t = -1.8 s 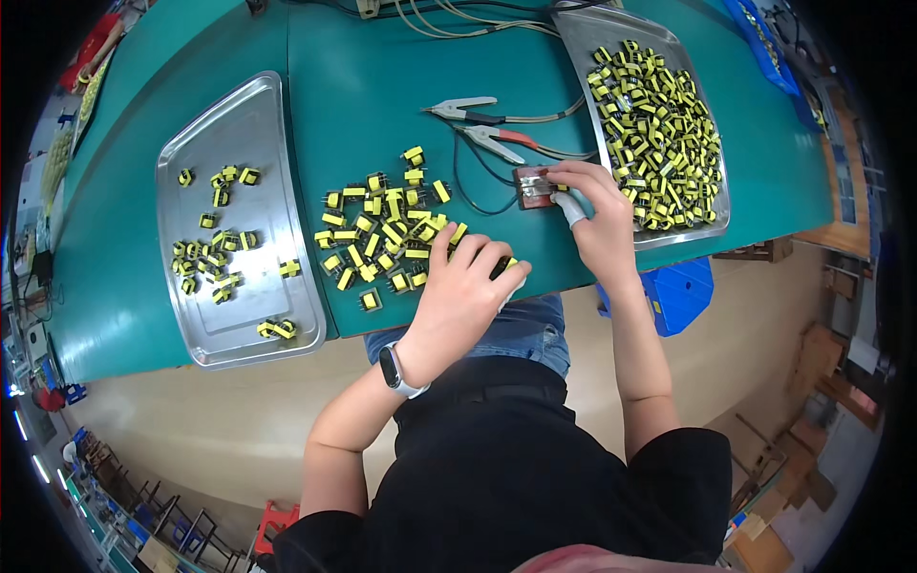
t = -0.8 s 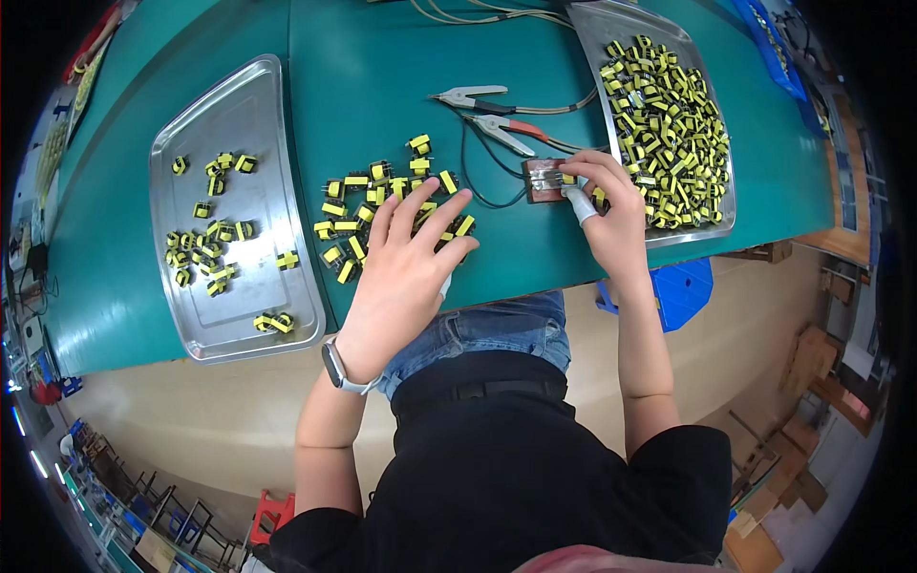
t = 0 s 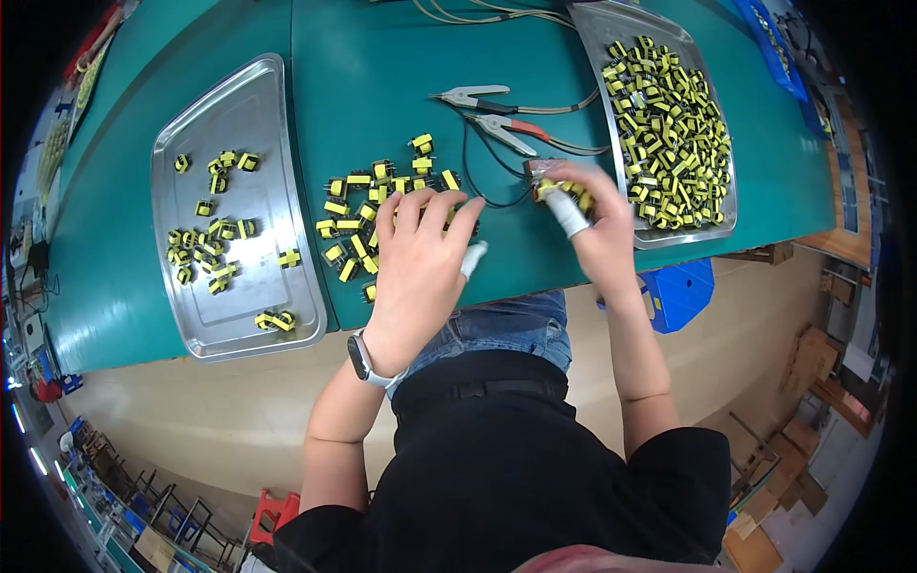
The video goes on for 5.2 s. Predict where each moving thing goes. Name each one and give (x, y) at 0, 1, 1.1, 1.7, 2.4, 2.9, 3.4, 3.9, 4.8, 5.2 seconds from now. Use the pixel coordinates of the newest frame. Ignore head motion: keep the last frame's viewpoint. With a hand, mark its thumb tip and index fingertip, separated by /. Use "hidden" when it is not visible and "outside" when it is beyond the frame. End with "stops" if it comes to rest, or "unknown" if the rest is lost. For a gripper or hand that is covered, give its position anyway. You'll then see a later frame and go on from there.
yellow and black transformer: (546, 189) (542, 227) (542, 226) (602, 170) (597, 158) (559, 189) hidden hidden hidden hidden
yellow and black transformer: hidden (516, 247) (514, 247) (574, 182) (575, 179) (540, 208) (602, 176) (601, 169) (603, 171) hidden
yellow and black transformer: (450, 180) (450, 180) (450, 180) (464, 192) (477, 204) (513, 213) hidden hidden hidden (578, 264)
left hand: (465, 248)/(475, 203) (518, 262)/(510, 229) (516, 263)/(508, 227) (445, 217)/(465, 184) (469, 217)/(475, 191) (511, 235)/(509, 194) (458, 172)/(435, 120) (430, 167)/(428, 134) (514, 265)/(535, 232) (538, 277)/(544, 253)
right hand: (550, 196)/(547, 178) (547, 227)/(518, 221) (537, 232)/(515, 221) (570, 166)/(579, 165) (566, 163)/(571, 169) (573, 194)/(536, 180) (559, 179)/(562, 174) (564, 172)/(571, 172) (567, 180)/(572, 174) (583, 280)/(593, 242)

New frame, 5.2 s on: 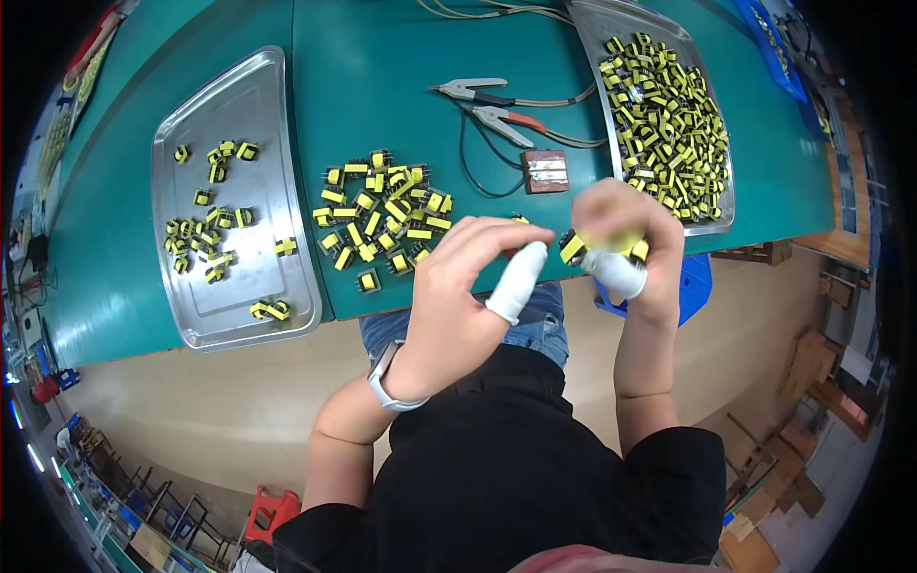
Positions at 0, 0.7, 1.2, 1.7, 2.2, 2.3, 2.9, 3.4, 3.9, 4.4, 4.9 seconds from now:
yellow and black transformer: (573, 249) (551, 292) (551, 278) (573, 172) (574, 170) hidden hidden hidden hidden hidden hidden
yellow and black transformer: (519, 221) (519, 221) (519, 221) (519, 221) (519, 221) (519, 221) (519, 221) (527, 224) (574, 166) (563, 188) (570, 172)
yellow and black transformer: hidden (504, 238) (504, 238) hidden hidden hidden hidden hidden (525, 234) (531, 243) (522, 246)
left hand: (534, 264)/(540, 240) (533, 291)/(533, 274) (533, 282)/(535, 262) (515, 254)/(529, 232) (513, 256)/(527, 231) (510, 256)/(525, 229) (515, 252)/(523, 219) (489, 264)/(503, 235) (516, 260)/(540, 237) (532, 261)/(527, 226) (529, 264)/(520, 226)
right hand: (579, 266)/(589, 229) (545, 329)/(561, 284) (553, 304)/(562, 265) (570, 163)/(572, 166) (577, 162)/(577, 163) (613, 157)/(605, 145) (720, 167)/(733, 160) (540, 232)/(533, 209) (582, 188)/(575, 169) (569, 202)/(560, 175) (580, 190)/(564, 165)

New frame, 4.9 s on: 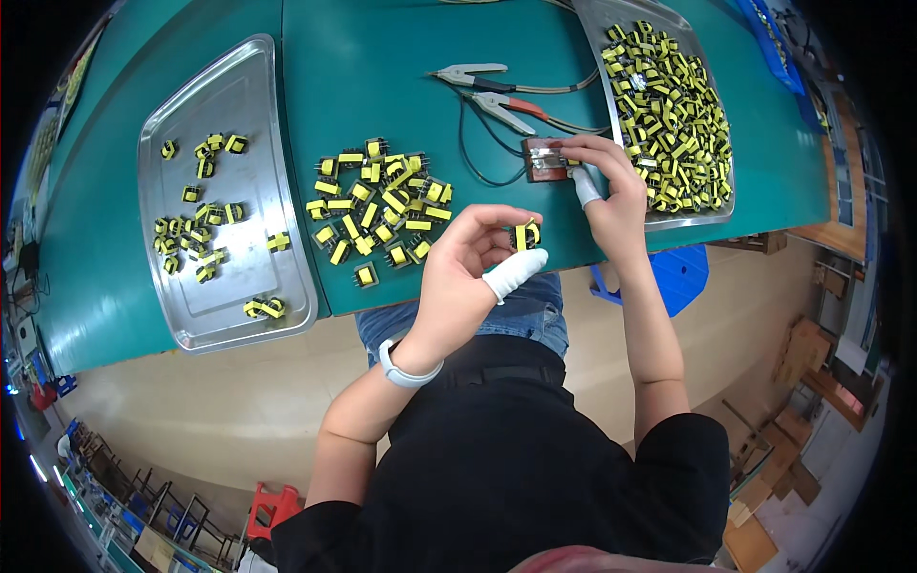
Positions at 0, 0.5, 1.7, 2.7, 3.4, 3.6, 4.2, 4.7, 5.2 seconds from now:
yellow and black transformer: (526, 236) (532, 237) (543, 230) (568, 224) hidden hidden hidden hidden hidden
yellow and black transformer: (440, 191) (440, 191) (504, 207) (546, 185) (537, 201) (541, 198) hidden hidden hidden
yellow and black transformer: hidden hidden hidden (484, 197) (504, 208) (509, 211) (571, 155) (575, 162) (531, 202)
yellow and black transformer: hidden hidden hidden hidden hidden hidden (450, 207) (474, 202) (512, 217)
left hand: (534, 254)/(523, 215) (538, 257)/(524, 209) (480, 223)/(507, 178) (492, 213)/(496, 161) (498, 227)/(535, 162) (486, 232)/(519, 166) (434, 220)/(452, 194) (482, 221)/(472, 185) (499, 230)/(508, 203)
right hand: (582, 178)/(566, 152) (562, 206)/(521, 204) (517, 187)/(499, 192) (570, 163)/(528, 172) (506, 214)/(499, 198) (509, 211)/(502, 195) (591, 179)/(575, 165) (574, 177)/(567, 155) (545, 197)/(508, 184)

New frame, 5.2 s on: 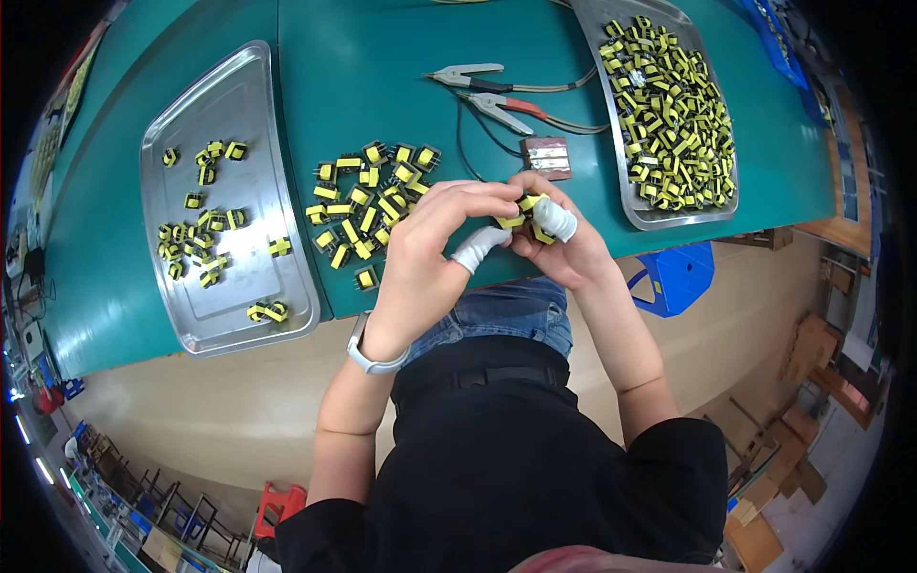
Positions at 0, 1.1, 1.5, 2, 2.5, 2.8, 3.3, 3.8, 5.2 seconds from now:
yellow and black transformer: (530, 203) (529, 206) (592, 158) (619, 144) hidden hidden hidden hidden hidden
yellow and black transformer: (510, 219) (505, 207) (572, 157) (598, 142) hidden hidden hidden hidden hidden
yellow and black transformer: (427, 158) (427, 158) (427, 158) (427, 158) (427, 158) (459, 174) (462, 177) (483, 156) (573, 157)
left hand: (498, 232)/(506, 206) (477, 227)/(498, 180) (494, 250)/(520, 222) (488, 242)/(504, 207) (451, 204)/(410, 145) (472, 237)/(436, 166) (446, 278)/(348, 214) (429, 262)/(377, 161) (393, 271)/(370, 248)
right hand: (544, 198)/(507, 186) (515, 228)/(519, 190) (581, 174)/(587, 147) (608, 160)/(612, 135) (721, 138)/(745, 130) (581, 160)/(588, 121) (483, 196)/(445, 163) (483, 180)/(469, 146) (585, 145)/(568, 146)

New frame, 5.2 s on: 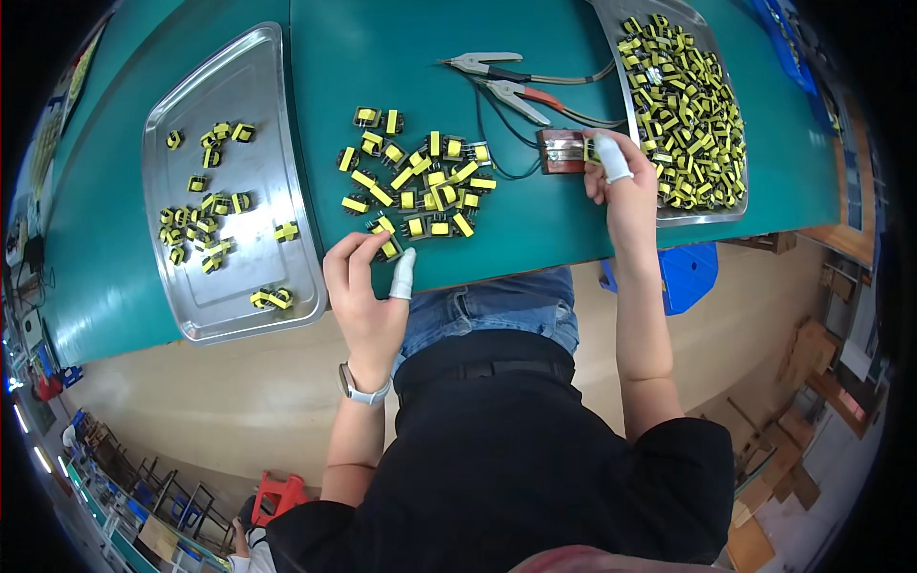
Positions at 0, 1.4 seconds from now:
left hand: (403, 259)/(381, 234) (394, 238)/(366, 223)
right hand: (602, 139)/(584, 139) (600, 182)/(588, 141)

